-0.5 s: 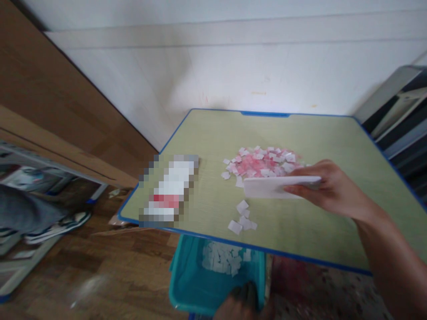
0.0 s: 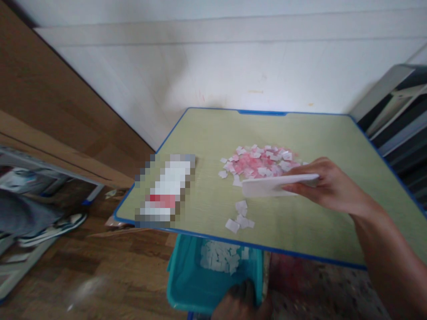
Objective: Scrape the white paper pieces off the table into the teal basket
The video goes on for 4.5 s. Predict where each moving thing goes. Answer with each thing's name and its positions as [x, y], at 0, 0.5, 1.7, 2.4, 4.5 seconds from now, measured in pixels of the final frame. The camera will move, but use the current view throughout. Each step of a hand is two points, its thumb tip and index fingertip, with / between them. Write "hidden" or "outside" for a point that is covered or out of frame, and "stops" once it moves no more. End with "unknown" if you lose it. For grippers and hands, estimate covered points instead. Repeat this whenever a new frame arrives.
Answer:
white folded paper scraper: [278, 185] [302, 187] [296, 191] [323, 198] [338, 207]
left hand: [261, 308]/[270, 293] [264, 312]/[269, 296] [251, 307]/[267, 292] [251, 308]/[268, 293] [246, 306]/[265, 292]
right hand: [284, 189]/[282, 193] [309, 190]/[302, 193] [306, 197]/[301, 198] [332, 203]/[328, 203] [353, 215]/[348, 214]

